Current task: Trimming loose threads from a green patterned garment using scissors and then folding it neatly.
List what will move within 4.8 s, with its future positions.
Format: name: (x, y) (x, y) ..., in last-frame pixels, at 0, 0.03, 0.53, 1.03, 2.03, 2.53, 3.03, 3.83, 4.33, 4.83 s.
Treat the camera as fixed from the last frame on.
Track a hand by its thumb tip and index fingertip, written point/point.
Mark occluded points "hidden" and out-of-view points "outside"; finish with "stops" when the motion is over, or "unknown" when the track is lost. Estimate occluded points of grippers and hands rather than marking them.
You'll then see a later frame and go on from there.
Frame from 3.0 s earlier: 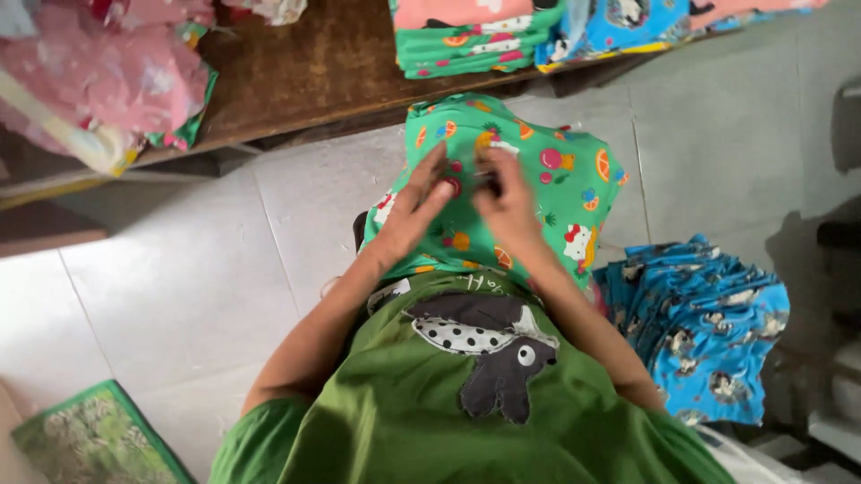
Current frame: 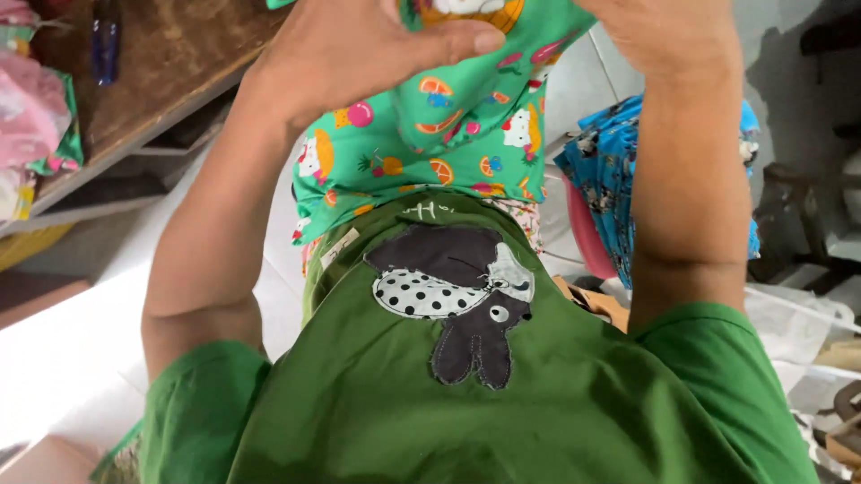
green fruit-print shirt: (390, 164) (390, 164) (390, 164) (390, 164) (390, 164) (390, 164) (379, 118) (378, 54) (380, 68) (389, 61)
green fruit-print shorts: (471, 60) (465, 64) (455, 86) (449, 98) (400, 121) (395, 128) (418, 73) (418, 73) (418, 73) hidden

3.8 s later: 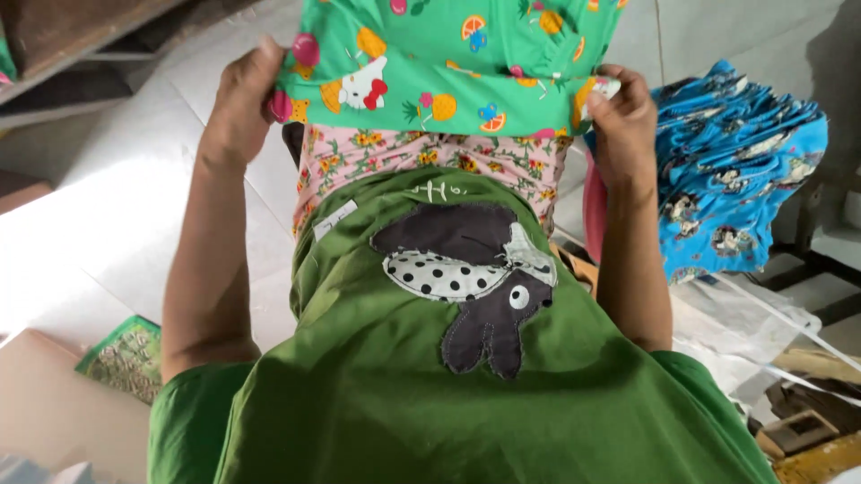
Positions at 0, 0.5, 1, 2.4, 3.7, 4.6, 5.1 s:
green fruit-print shirt: (444, 97) (449, 120) (452, 127) (458, 101) (443, 92) stops
left hand: (271, 44)/(313, 64) (270, 79)/(272, 90) (316, 93)/(317, 73) (444, 29)/(448, 18) (338, 25)/(321, 28) outside outside
right hand: (595, 93)/(607, 73) (638, 95)/(636, 112) (588, 82)/(591, 72) (543, 128)/(560, 132) (552, 92)/(577, 86) (559, 74)/(585, 78) (639, 3)/(624, 4)

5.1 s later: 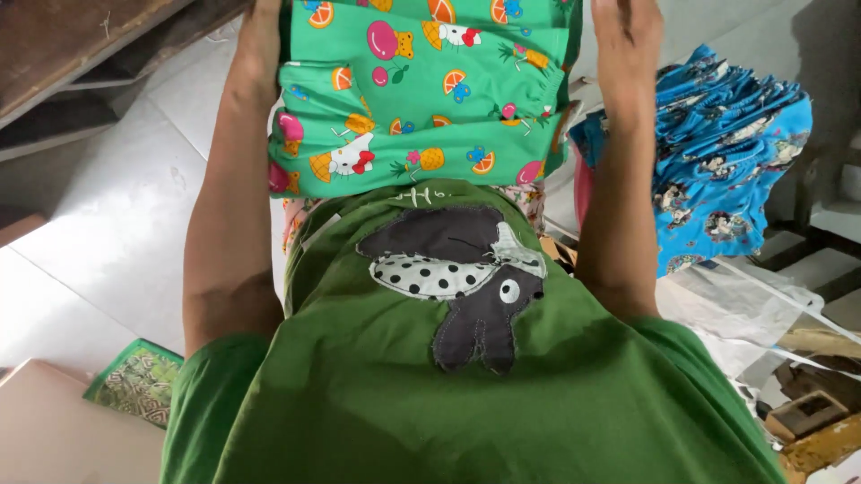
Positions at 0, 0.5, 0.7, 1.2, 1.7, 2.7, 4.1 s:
green fruit-print shirt: (420, 94) (409, 100) (412, 119) (374, 139) (325, 182) (316, 131) (541, 94)
left hand: outside (283, 54)/(263, 44) (235, 134)/(277, 140) (456, 163)/(425, 84) (280, 170)/(337, 88) (236, 127)/(228, 110) (491, 88)/(477, 80)
right hand: outside (641, 17)/(657, 27) (600, 118)/(596, 95) (529, 111)/(522, 102) (403, 138)/(404, 79) (346, 114)/(339, 72) (594, 130)/(612, 145)

